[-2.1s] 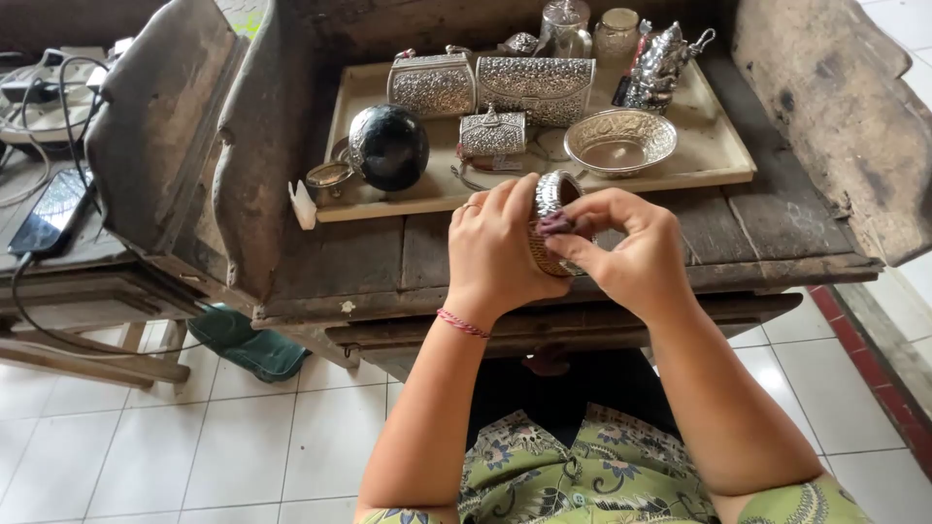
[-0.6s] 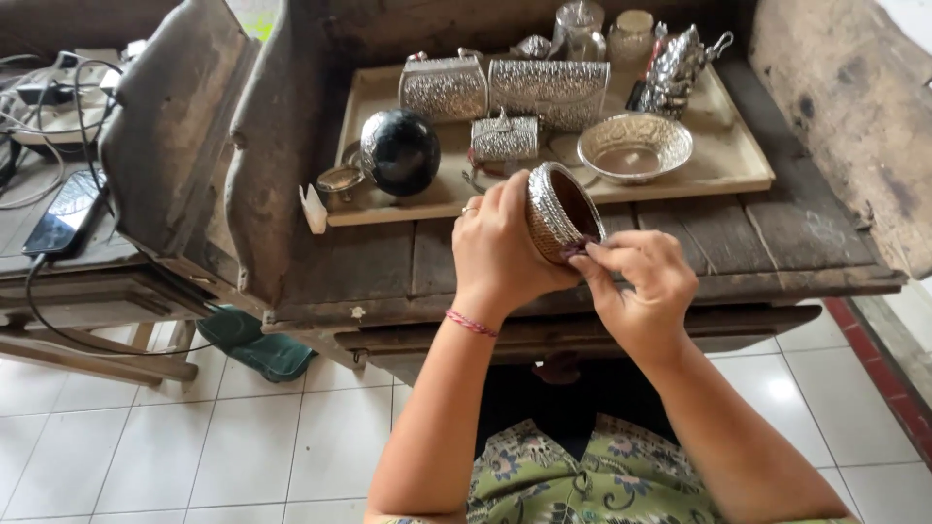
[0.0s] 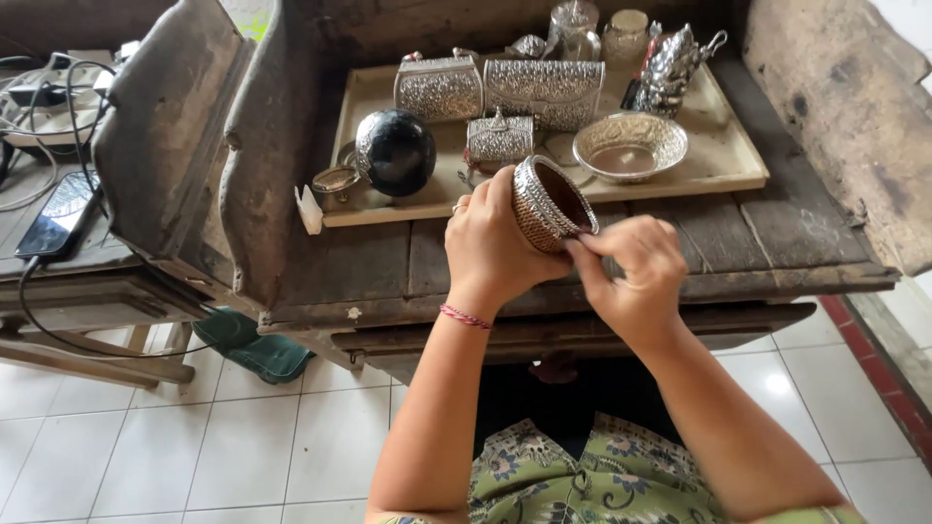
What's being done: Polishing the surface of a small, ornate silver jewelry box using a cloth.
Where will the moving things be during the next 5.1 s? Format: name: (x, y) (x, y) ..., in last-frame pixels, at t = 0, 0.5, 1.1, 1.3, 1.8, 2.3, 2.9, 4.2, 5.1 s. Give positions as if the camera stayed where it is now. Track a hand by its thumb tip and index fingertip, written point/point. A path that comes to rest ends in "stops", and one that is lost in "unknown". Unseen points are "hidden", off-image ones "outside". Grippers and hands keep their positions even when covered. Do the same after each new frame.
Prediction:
small purple polishing cloth: (574, 237) (560, 230) (554, 227) (594, 237) (564, 236) (548, 216) (551, 219) (542, 234) (538, 221)
right hand: (569, 241)/(582, 246) (553, 233)/(567, 232) (548, 232)/(564, 227) (590, 240)/(605, 237) (559, 242)/(576, 238) (547, 223)/(565, 221) (546, 227)/(567, 224) (541, 236)/(556, 233) (536, 229)/(556, 229)

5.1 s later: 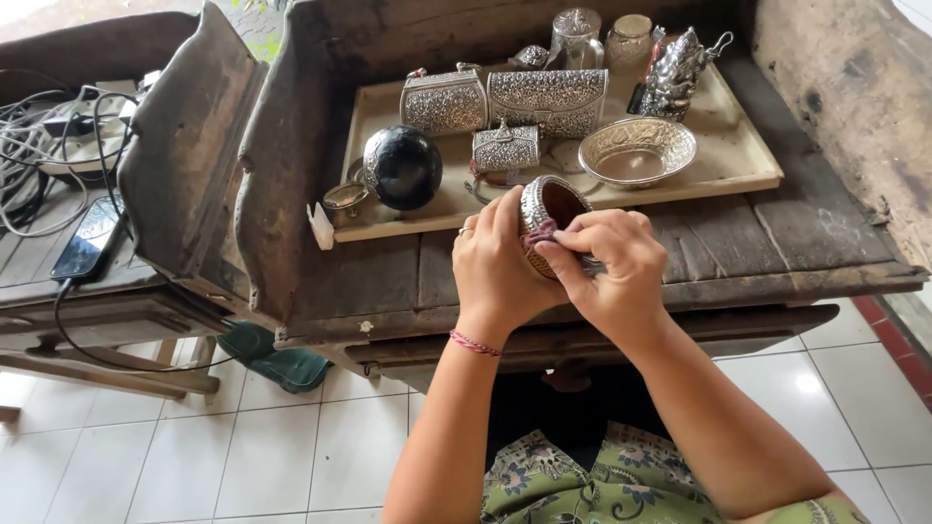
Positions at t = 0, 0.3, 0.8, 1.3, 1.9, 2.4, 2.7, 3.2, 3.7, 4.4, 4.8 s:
woven container with silver rim: (549, 226) (546, 225) (546, 226) (559, 231) (551, 227) (549, 230) (544, 226) (547, 226) (552, 229) (536, 225) (546, 245)
small purple polishing cloth: (540, 234) (586, 256) (558, 252) (560, 239) (555, 248) (549, 239) (577, 256) (580, 258) (550, 242) (589, 250) (580, 267)
left hand: (565, 270)/(519, 188) (570, 278)/(508, 188) (568, 273)/(513, 186) (578, 283)/(532, 190) (566, 278)/(518, 189) (579, 281)/(520, 189) (577, 278)/(507, 189) (571, 277)/(509, 188) (576, 282)/(520, 192) (558, 278)/(497, 190) (577, 295)/(524, 208)
right hand: (539, 241)/(559, 242) (585, 262)/(602, 266) (560, 257)/(575, 260) (557, 247)/(578, 250) (555, 250)/(569, 250) (550, 239)/(565, 239) (580, 260)/(592, 257) (577, 264)/(591, 259) (555, 246)/(564, 243) (589, 254)/(597, 252) (577, 271)/(588, 267)

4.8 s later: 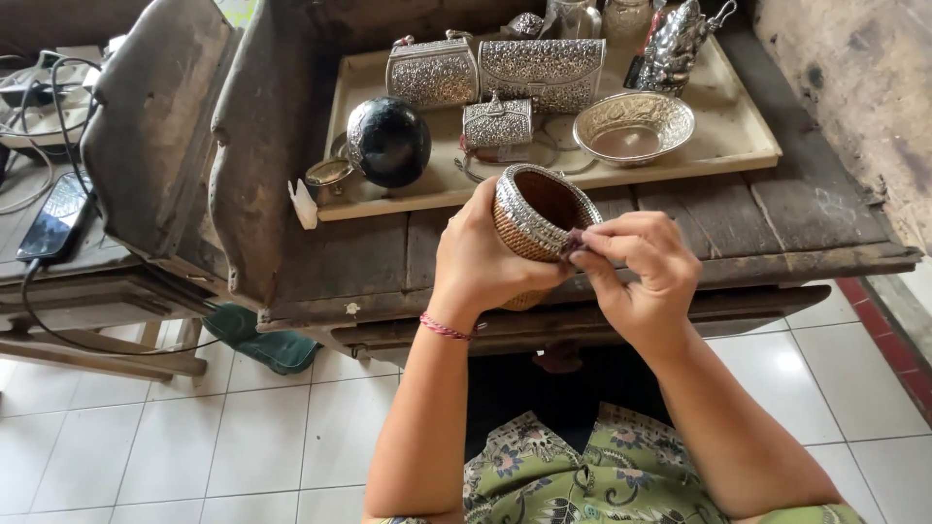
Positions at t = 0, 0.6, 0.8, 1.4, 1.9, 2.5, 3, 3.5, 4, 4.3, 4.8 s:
small purple polishing cloth: (574, 243) (585, 232) (557, 224) (552, 237) (581, 239) (566, 262) (566, 250) (580, 257) (552, 251) (564, 249) (577, 258)
left hand: (571, 272)/(516, 181) (573, 265)/(518, 177) (580, 280)/(528, 183) (572, 275)/(522, 183) (554, 272)/(507, 178) (557, 282)/(486, 164) (562, 274)/(516, 163) (566, 283)/(525, 160) (554, 279)/(514, 162) (562, 275)/(513, 161) (554, 284)/(515, 162)
right hand: (571, 247)/(583, 242) (583, 236)/(593, 230) (556, 229)/(569, 222) (549, 238)/(563, 227) (573, 246)/(582, 232) (558, 273)/(567, 248) (559, 254)/(574, 246) (579, 263)/(589, 248) (554, 259)/(565, 242) (559, 257)/(575, 236) (572, 267)/(585, 244)

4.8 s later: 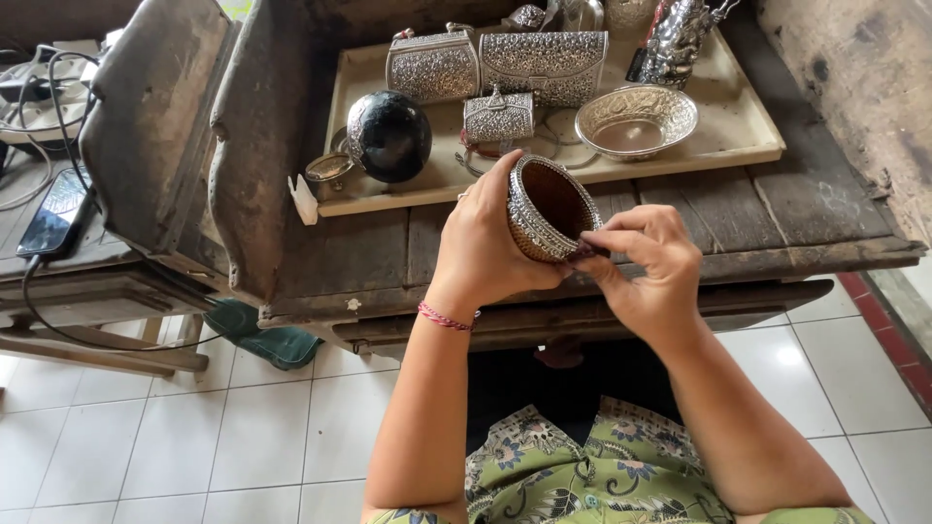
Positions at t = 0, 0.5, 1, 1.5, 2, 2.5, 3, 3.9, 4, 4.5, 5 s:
woven container with silver rim: (548, 210) (535, 217) (535, 218) (552, 230) (551, 239) (538, 227) (546, 216) (562, 218) stops
small purple polishing cloth: (581, 252) (589, 247) (556, 262) (542, 274) (586, 216) (591, 252) (560, 260) (578, 249) (581, 253) (576, 229) (568, 227)
left hand: (557, 278)/(518, 155) (552, 279)/(507, 154) (550, 279)/(505, 160) (559, 297)/(531, 177) (563, 303)/(523, 177) (551, 292)/(505, 167) (555, 281)/(521, 158) (561, 284)/(536, 169) (562, 281)/(528, 167) stops
right hand: (575, 261)/(589, 238) (593, 245)/(597, 239) (554, 262)/(559, 247) (546, 275)/(548, 257) (586, 224)/(590, 206) (589, 253)/(596, 248) (559, 264)/(572, 250) (572, 256)/(588, 249) (574, 263)/(593, 251) (562, 236)/(578, 228) (559, 237)/(577, 229)

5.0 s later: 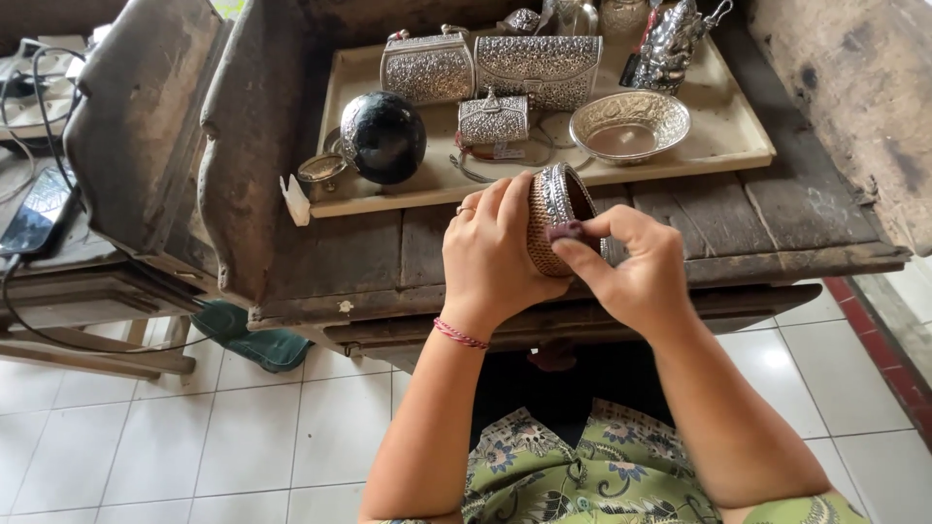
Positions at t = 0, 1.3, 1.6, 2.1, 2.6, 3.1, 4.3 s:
woven container with silver rim: (553, 220) (533, 207) (533, 205) (537, 204) (535, 202) (548, 207) (550, 206)
small purple polishing cloth: (564, 231) (604, 234) (551, 233) (574, 235) (574, 220) (580, 235) (571, 205)
left hand: (556, 278)/(525, 175) (545, 273)/(489, 170) (548, 264)/(493, 166) (545, 269)/(498, 165) (549, 266)/(492, 166) (562, 268)/(510, 163) (566, 268)/(518, 162)
right hand: (555, 241)/(572, 233) (596, 241)/(601, 217) (545, 240)/(558, 223) (550, 247)/(565, 217) (574, 236)/(575, 222) (580, 236)/(589, 230) (559, 216)/(578, 196)

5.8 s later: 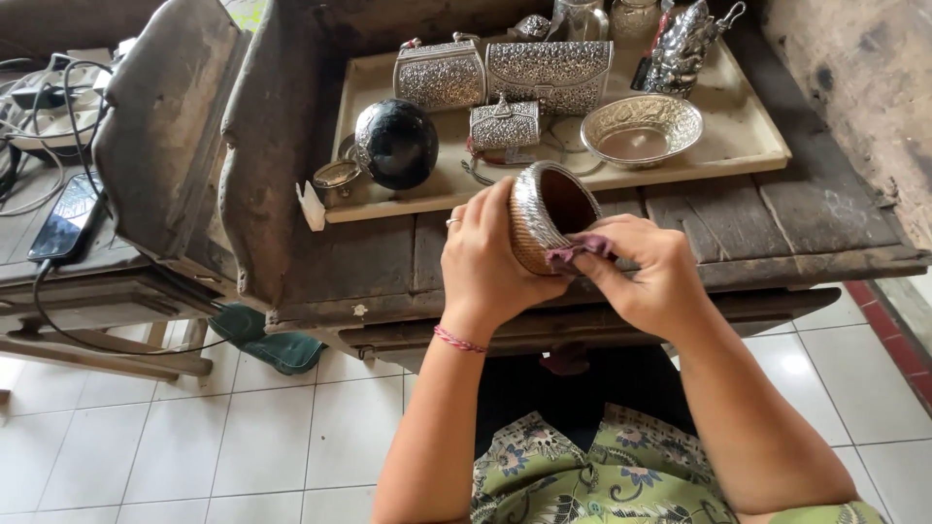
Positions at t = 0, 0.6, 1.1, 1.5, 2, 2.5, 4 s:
woven container with silver rim: (548, 218) (547, 215) (551, 205) (543, 205) (537, 208) (532, 203) (551, 216)
small purple polishing cloth: (577, 252) (574, 241) (582, 239) (614, 214) (567, 243) (571, 231) (565, 226)
left hand: (560, 283)/(509, 180) (562, 276)/(510, 179) (567, 264)/(507, 172) (558, 272)/(499, 172) (549, 270)/(494, 175) (547, 266)/(492, 173) (573, 280)/(529, 179)
right hand: (570, 252)/(575, 252) (565, 240)/(565, 230) (572, 238)/(573, 224) (621, 218)/(611, 203) (573, 243)/(568, 228) (566, 229)/(565, 219) (560, 230)/(570, 215)

